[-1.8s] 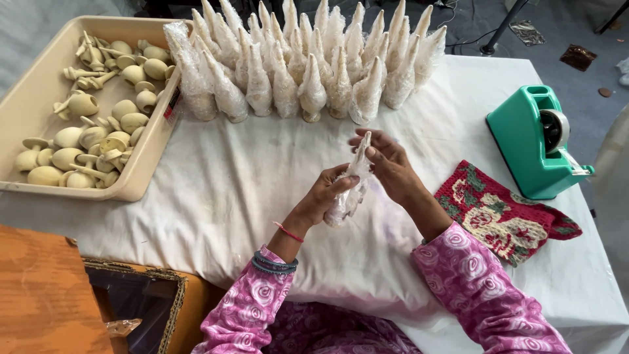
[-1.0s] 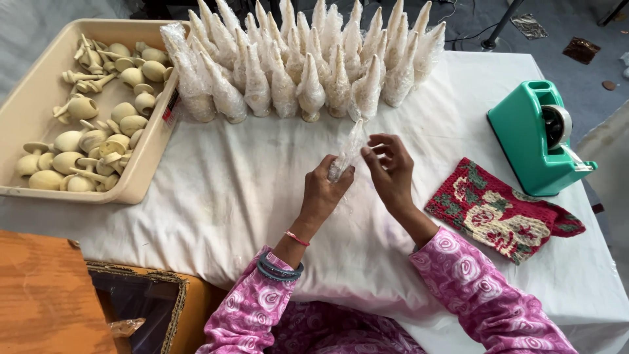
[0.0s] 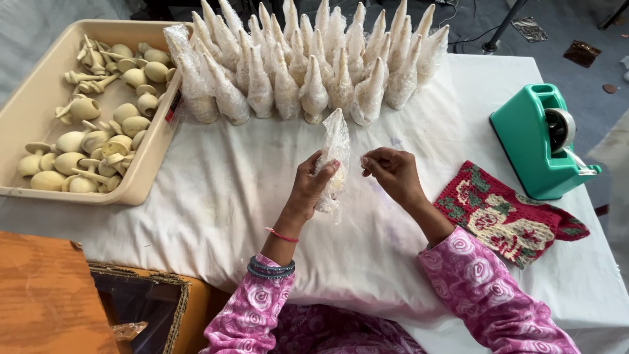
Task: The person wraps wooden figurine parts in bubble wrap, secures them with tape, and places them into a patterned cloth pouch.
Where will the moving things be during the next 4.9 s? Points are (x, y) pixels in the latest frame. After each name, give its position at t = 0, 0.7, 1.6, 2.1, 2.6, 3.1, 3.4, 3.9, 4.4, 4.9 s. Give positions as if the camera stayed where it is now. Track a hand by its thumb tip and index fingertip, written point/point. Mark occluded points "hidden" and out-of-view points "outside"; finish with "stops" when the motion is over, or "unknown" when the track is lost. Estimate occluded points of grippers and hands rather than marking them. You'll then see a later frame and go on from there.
bubble-wrapped wooden figurine: (334, 165) (324, 153) (326, 158) (333, 160) (334, 160) (335, 160) (340, 164) (347, 168) (354, 164) (348, 164)
left hand: (336, 164)/(340, 157) (328, 153)/(328, 158) (322, 152)/(328, 150) (326, 152)/(342, 147) (335, 157)/(340, 151) (339, 158)/(335, 162) (341, 162)/(345, 157) (356, 177)/(356, 164) (360, 181)/(345, 143) (358, 173)/(347, 156)
right hand: (364, 161)/(362, 162) (330, 183)/(338, 172) (346, 173)/(345, 173) (353, 174)/(354, 167) (352, 170)/(356, 152) (351, 181)/(349, 172) (357, 171)/(356, 172) (362, 168)/(362, 167) (357, 169)/(345, 166) (359, 172)/(361, 160)

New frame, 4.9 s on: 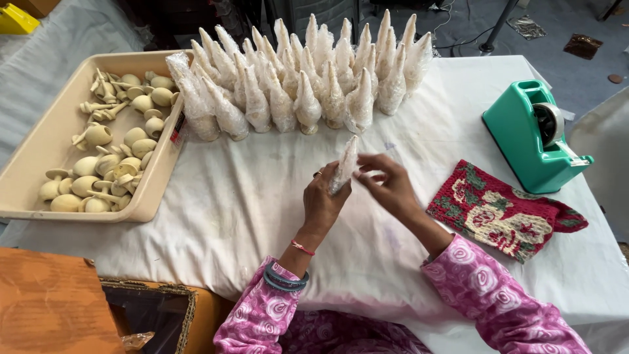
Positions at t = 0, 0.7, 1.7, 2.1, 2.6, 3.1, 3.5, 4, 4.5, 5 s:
bubble-wrapped wooden figurine: (343, 170) (353, 176) (355, 176) (345, 168) (337, 172) (333, 170) (343, 178) (338, 176) stops
left hand: (353, 179)/(342, 163) (352, 191)/(344, 169) (359, 184)/(348, 173) (344, 174)/(340, 170) (334, 163)/(335, 177) (330, 166)/(332, 176) (336, 166)/(343, 171) (332, 168)/(345, 170) (335, 165)/(338, 170) (325, 162)/(343, 158)
right hand: (354, 177)/(356, 165) (368, 166)/(374, 168) (363, 170)/(366, 158) (375, 161)/(372, 147) (354, 185)/(354, 191) (359, 176)/(357, 162) (358, 175)/(356, 176) (360, 172)/(365, 176) (361, 179)/(357, 177) (364, 182)/(358, 173)

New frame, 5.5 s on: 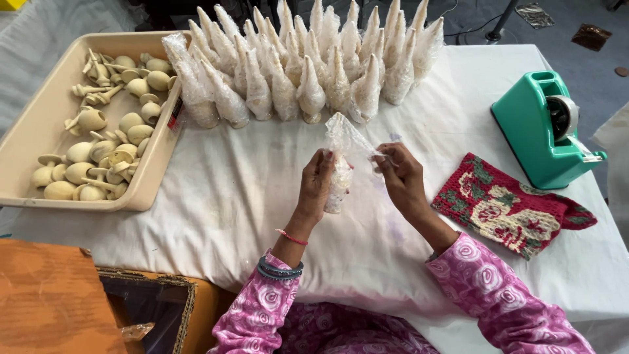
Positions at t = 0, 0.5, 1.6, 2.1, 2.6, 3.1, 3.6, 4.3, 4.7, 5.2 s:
bubble-wrapped wooden figurine: (339, 167) (342, 168) (350, 166) (355, 178) (367, 186) (366, 174) (354, 178) (362, 173) (355, 161) (359, 175)
left hand: (329, 153)/(340, 161) (333, 157)/(347, 161) (355, 170)/(343, 164) (356, 184)/(350, 170) (365, 191)/(356, 184) (368, 181)/(365, 165) (357, 174)/(359, 170) (372, 187)/(356, 161) (360, 170)/(352, 157) (353, 168)/(361, 156)
right hand: (376, 156)/(374, 154) (367, 178)/(357, 166) (362, 184)/(359, 174) (361, 168)/(359, 162) (374, 162)/(372, 163) (381, 181)/(381, 190) (373, 177)/(372, 173) (369, 189)/(364, 178) (381, 179)/(380, 172) (371, 174)/(366, 164)

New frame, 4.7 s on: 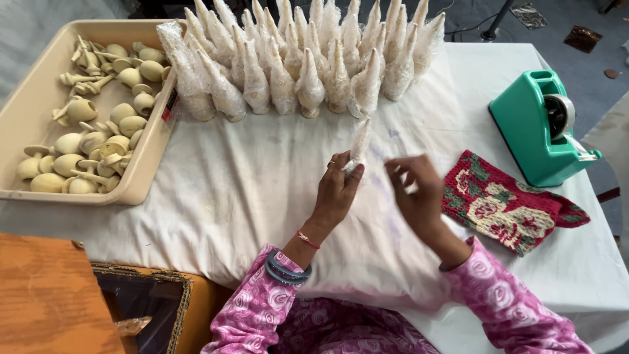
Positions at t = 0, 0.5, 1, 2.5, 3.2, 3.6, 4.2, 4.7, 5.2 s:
bubble-wrapped wooden figurine: (356, 157) (359, 172) (364, 168) (358, 161) (370, 166) (369, 167) (367, 167) (364, 167) (368, 163)
strip of clear tape: hidden hidden hidden hidden hidden hidden (590, 155) (594, 165) (383, 166)
left hand: (361, 167)/(352, 153) (353, 165)/(361, 152) (362, 171)/(369, 156) (359, 162)/(361, 150) (367, 168)/(371, 154) stops
right hand: (382, 176)/(381, 168) (372, 170)/(367, 161) (369, 184)/(365, 155) (442, 188)/(447, 167) (597, 135)/(588, 139) (588, 137)/(584, 140) (595, 163)/(594, 166) (580, 175)/(583, 177) (387, 171)/(385, 171)

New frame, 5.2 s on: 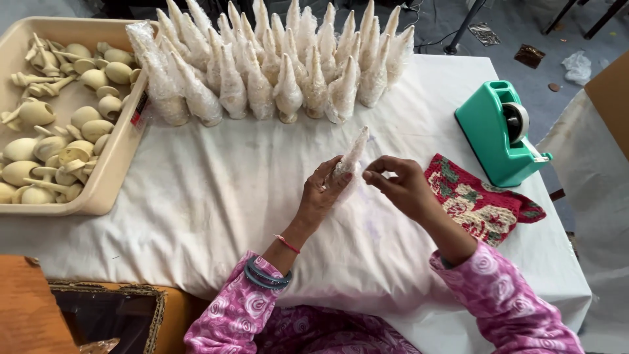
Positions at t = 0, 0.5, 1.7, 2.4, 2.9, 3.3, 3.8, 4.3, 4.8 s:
bubble-wrapped wooden figurine: (347, 169) (350, 167) (339, 159) (337, 153) (340, 162) (339, 164) (338, 158) (339, 162) (349, 165)
left hand: (349, 176)/(346, 158) (355, 180)/(346, 157) (328, 162)/(335, 146) (345, 175)/(336, 146) (337, 172)/(343, 162) (335, 171)/(344, 159) (321, 160)/(336, 154) (348, 180)/(342, 163) (355, 182)/(348, 156)
right hand: (366, 176)/(364, 176) (355, 168)/(361, 170) (339, 193)/(352, 163) (351, 177)/(360, 153) (358, 167)/(366, 167) (354, 163)/(360, 158) (349, 168)/(354, 156) (354, 171)/(352, 149) (353, 159)/(359, 145)

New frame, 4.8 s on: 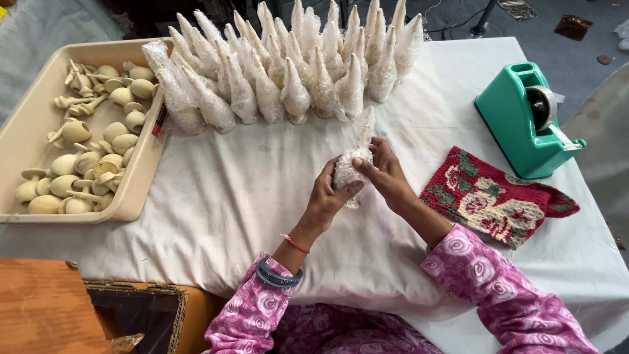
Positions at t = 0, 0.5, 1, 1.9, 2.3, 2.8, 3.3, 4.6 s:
bubble-wrapped wooden figurine: (354, 165) (340, 157) (340, 156) (342, 154) (340, 161) (345, 161) stops
strip of clear tape: hidden hidden hidden hidden hidden hidden (576, 145) (356, 169)
left hand: (360, 182)/(353, 156) (345, 172)/(341, 153) (338, 171)/(339, 151) (343, 170)/(343, 160) (341, 178)/(338, 164) (347, 178)/(341, 162) (346, 178)/(340, 161) (351, 179)/(346, 163)
right hand: (356, 159)/(363, 144) (362, 167)/(359, 159) (358, 167)/(356, 169) (437, 161)/(436, 156) (610, 121)/(615, 122) (570, 136)/(567, 140) (586, 150)/(583, 155) (358, 172)/(361, 171)

